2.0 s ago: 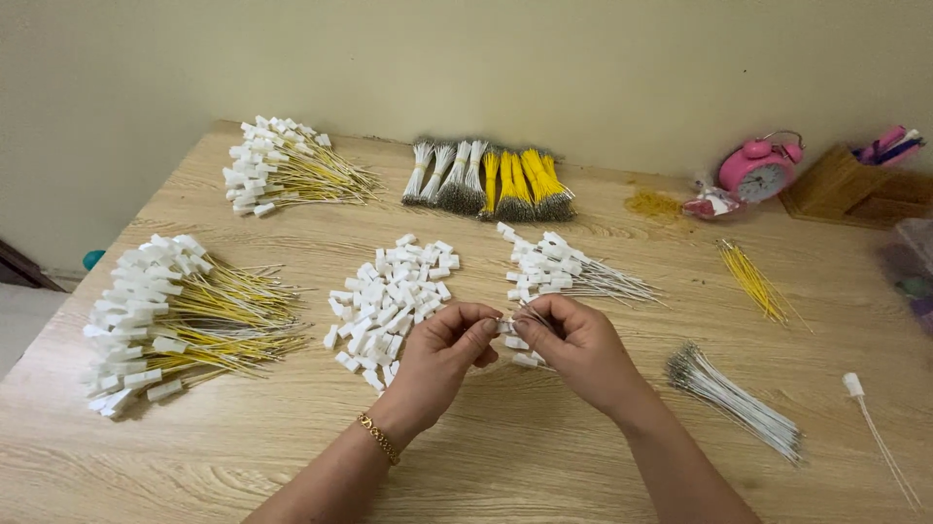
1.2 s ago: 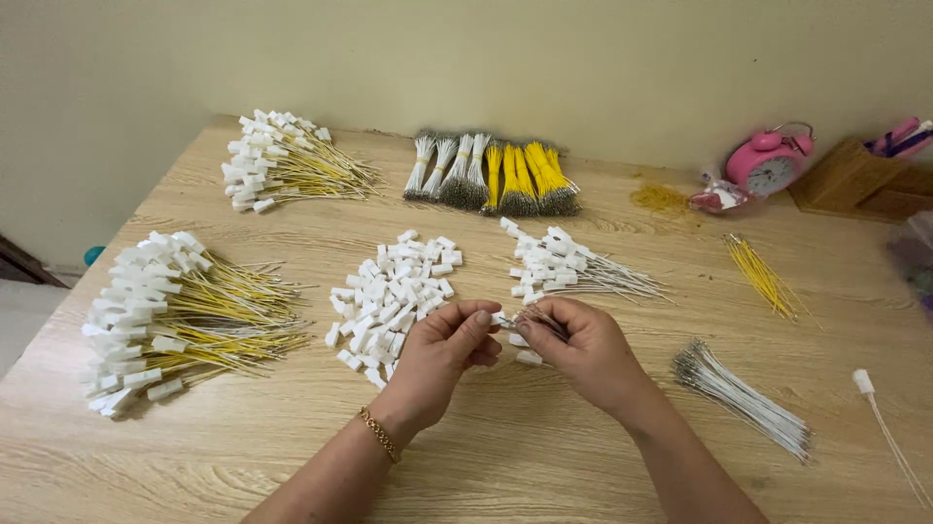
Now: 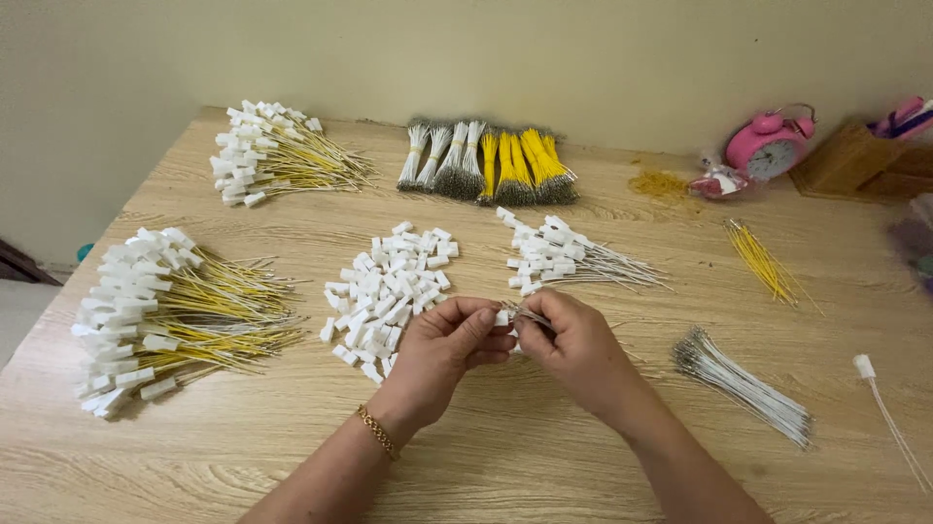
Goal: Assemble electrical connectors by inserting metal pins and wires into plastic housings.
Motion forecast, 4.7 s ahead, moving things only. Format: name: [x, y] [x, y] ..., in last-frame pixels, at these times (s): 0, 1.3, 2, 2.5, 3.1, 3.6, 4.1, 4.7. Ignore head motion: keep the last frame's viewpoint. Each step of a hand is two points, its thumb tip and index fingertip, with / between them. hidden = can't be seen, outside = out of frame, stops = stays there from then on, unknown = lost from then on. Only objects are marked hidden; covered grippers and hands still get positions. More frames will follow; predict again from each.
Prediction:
small bunch of white wires: [532, 316] [655, 239] [542, 295] [540, 296] [541, 299] [545, 304] [554, 302] [554, 303]
left hand: [486, 311]/[493, 311] [535, 299]/[534, 294] [464, 267]/[466, 251] [437, 303]/[434, 303] [493, 294]/[502, 277] [501, 307]/[504, 301] [502, 316]/[499, 293] [500, 315]/[495, 291]
right hand: [517, 328]/[520, 330] [640, 232]/[631, 220] [545, 302]/[530, 301] [529, 305]/[522, 308] [531, 308]/[527, 313] [528, 319]/[522, 308] [533, 323]/[532, 307] [536, 319]/[529, 312]

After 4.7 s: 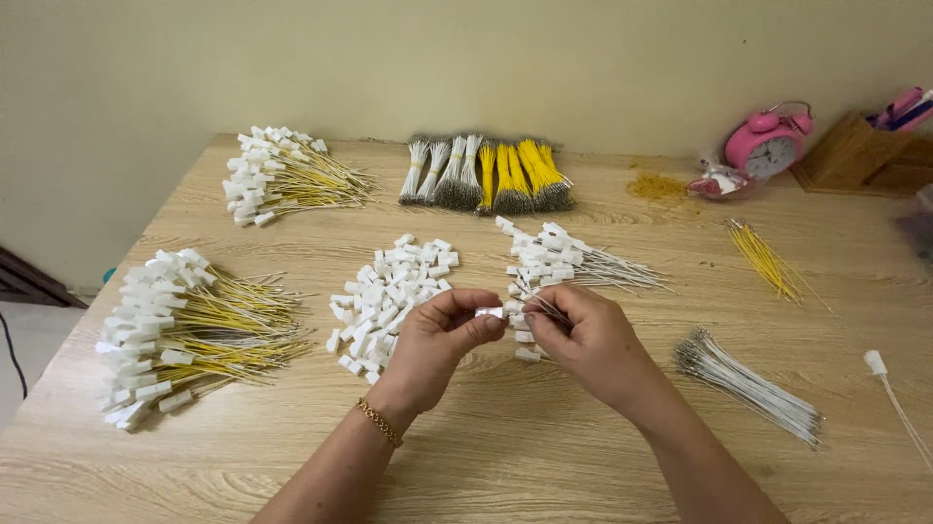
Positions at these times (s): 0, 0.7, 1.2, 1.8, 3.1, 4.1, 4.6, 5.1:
small bunch of white wires: [550, 309] [551, 317] [529, 324] [536, 312] [546, 289] [549, 303] [535, 310] [556, 289]
white plastic connector housing: hidden hidden hidden hidden [489, 298] [500, 302] [506, 308] hidden
left hand: [497, 322]/[493, 299] [491, 315]/[489, 301] [495, 320]/[494, 305] [488, 311]/[485, 272] [487, 298]/[492, 290] [487, 296]/[494, 289] [492, 304]/[496, 299] [436, 292]/[442, 268]
right hand: [532, 325]/[525, 318] [541, 331]/[536, 324] [523, 329]/[524, 326] [538, 326]/[533, 323] [538, 299]/[527, 296] [529, 312]/[530, 315] [520, 324]/[520, 323] [558, 300]/[549, 296]

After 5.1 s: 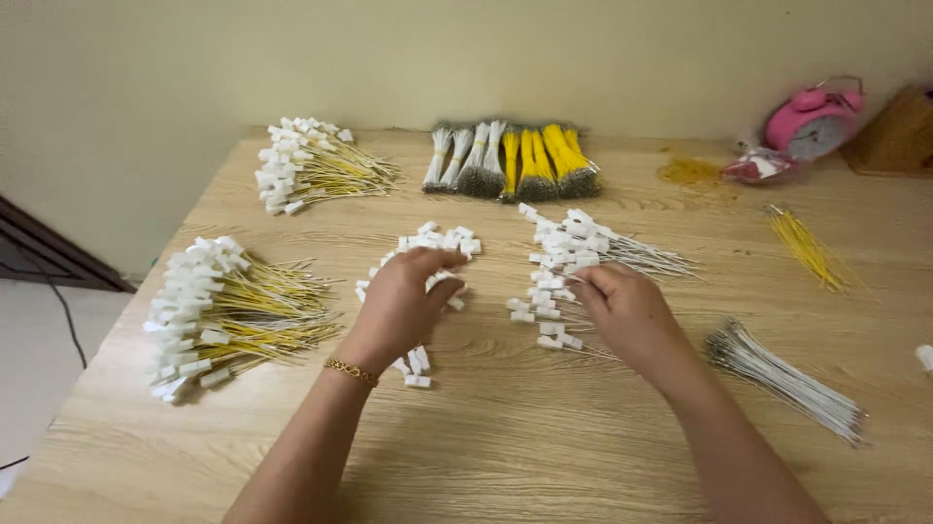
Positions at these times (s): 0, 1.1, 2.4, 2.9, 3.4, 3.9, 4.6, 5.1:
small bunch of white wires: [580, 282] [561, 289] [568, 301] [559, 304] [552, 297] [570, 280] [558, 298] [554, 298]
white plastic connector housing: hidden [481, 286] [526, 300] [531, 301] [534, 297] hidden hidden hidden
left hand: [459, 285]/[465, 262] [480, 294]/[494, 281] [524, 306]/[526, 287] [519, 303]/[523, 290] [530, 298]/[530, 284] [460, 263]/[455, 256] [500, 277]/[523, 284] [496, 277]/[523, 284]
right hand: [583, 294]/[573, 289] [562, 301]/[555, 292] [551, 322]/[548, 315] [546, 315]/[544, 316] [554, 308]/[548, 312] [587, 289]/[574, 282] [551, 306]/[550, 302] [556, 307]/[547, 304]

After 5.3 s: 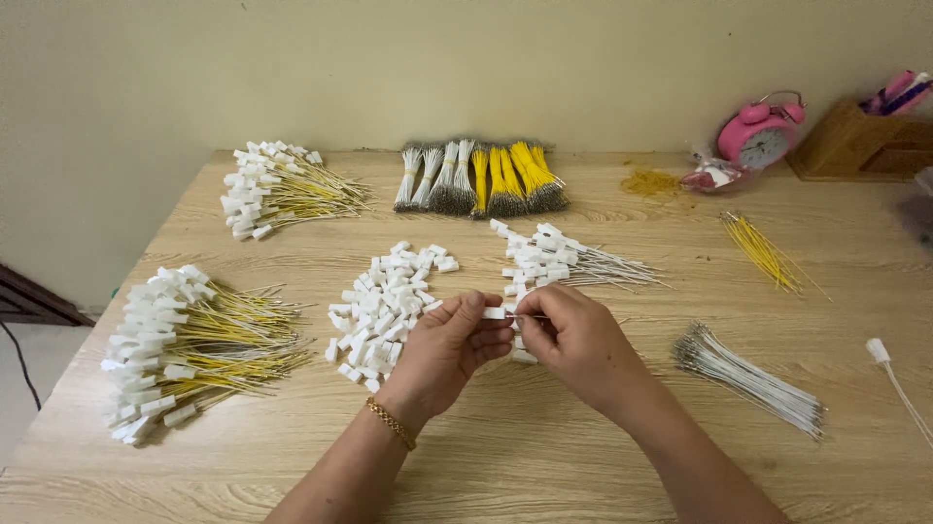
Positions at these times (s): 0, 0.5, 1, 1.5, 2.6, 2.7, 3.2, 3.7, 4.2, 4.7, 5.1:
thick bunch of white wires: hidden hidden hidden [715, 342] [757, 298] [756, 292] [666, 277] [558, 275] [557, 279] [555, 282] [546, 285]
white plastic connector housing: hidden hidden hidden hidden [511, 284] [515, 284] [515, 279] [494, 271] [510, 277] [518, 286] [518, 289]
left hand: [472, 294]/[495, 300] [479, 293]/[501, 303] [451, 268]/[451, 256] [451, 287]/[447, 291] [511, 301]/[514, 280] [516, 303]/[518, 280] [512, 295]/[519, 268] [476, 273]/[488, 256] [488, 278]/[495, 263] [499, 291]/[503, 273] [502, 293]/[508, 279]
right hand: [519, 322]/[520, 325] [518, 320]/[523, 325] [547, 311]/[548, 315] [728, 361]/[733, 343] [759, 309]/[760, 311] [763, 306]/[757, 302] [651, 302]/[652, 302] [542, 296]/[532, 297] [542, 302]/[540, 297] [545, 302]/[542, 308] [537, 308]/[531, 303]

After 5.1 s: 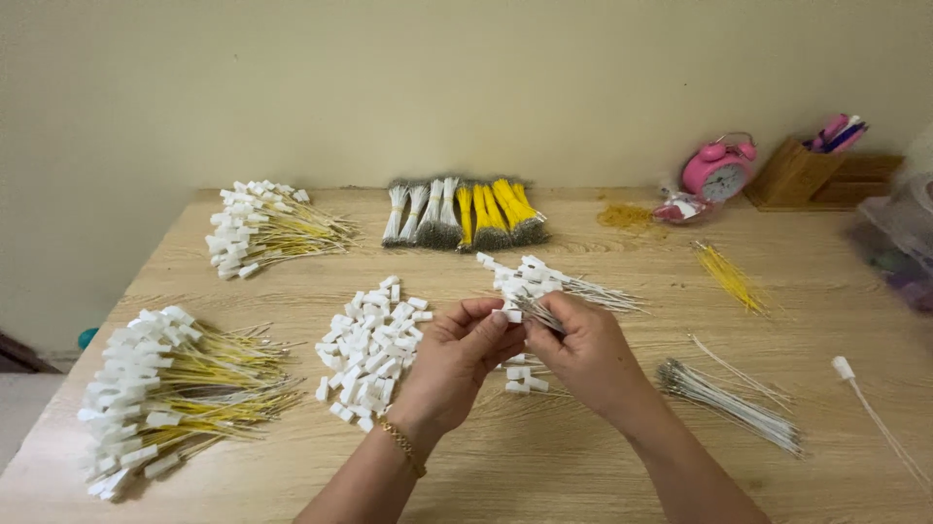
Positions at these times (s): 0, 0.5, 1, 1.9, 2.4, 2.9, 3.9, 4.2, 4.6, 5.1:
thick bunch of white wires: [539, 311] [587, 271] [573, 289] [557, 294] [559, 302] [547, 309] [528, 308] [529, 310] [547, 302] [553, 312]
white plastic connector housing: [512, 316] [509, 343] hidden hidden hidden hidden hidden hidden hidden hidden
left hand: [498, 320]/[502, 307] [482, 331]/[480, 301] [420, 306]/[417, 306] [481, 305]/[498, 293] [480, 305]/[499, 294] [481, 303]/[499, 295] [434, 296]/[440, 276] [426, 323]/[423, 314] [434, 297]/[423, 293] [511, 318]/[513, 310]
right hand: [532, 333]/[526, 329] [578, 275]/[573, 279] [552, 308]/[550, 301] [540, 322]/[539, 310] [537, 323]/[537, 318] [537, 327]/[535, 322] [548, 336]/[539, 338] [540, 330]/[547, 342] [536, 319]/[532, 316] [538, 328]/[532, 324]

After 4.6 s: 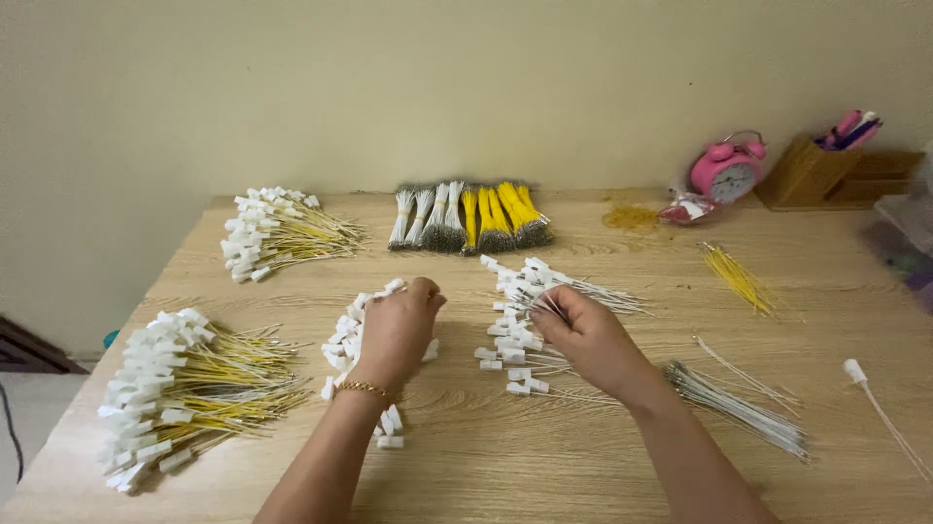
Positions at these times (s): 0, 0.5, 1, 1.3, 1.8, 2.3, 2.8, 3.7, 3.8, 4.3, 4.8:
thick bunch of white wires: [548, 304] [554, 314] [549, 314] [552, 307] [554, 313] [545, 314] [544, 319] [579, 291] [573, 292] [562, 305] [570, 301]
left hand: [440, 300]/[430, 297] [512, 320]/[515, 312] [513, 320]/[515, 318] [513, 323]/[515, 320] [493, 311]/[507, 307] [496, 315]/[505, 312] [510, 318]/[510, 317] [384, 281]/[382, 288] [389, 281]/[390, 287] [505, 301]/[509, 291] [490, 290]/[504, 286]
right hand: [537, 321]/[533, 318] [538, 330]/[533, 325] [535, 330]/[531, 328] [535, 315]/[534, 316] [539, 328]/[534, 328] [531, 327]/[526, 334] [528, 336]/[531, 335] [564, 304]/[564, 301] [558, 305]/[558, 299] [543, 327]/[538, 315] [544, 316]/[543, 308]

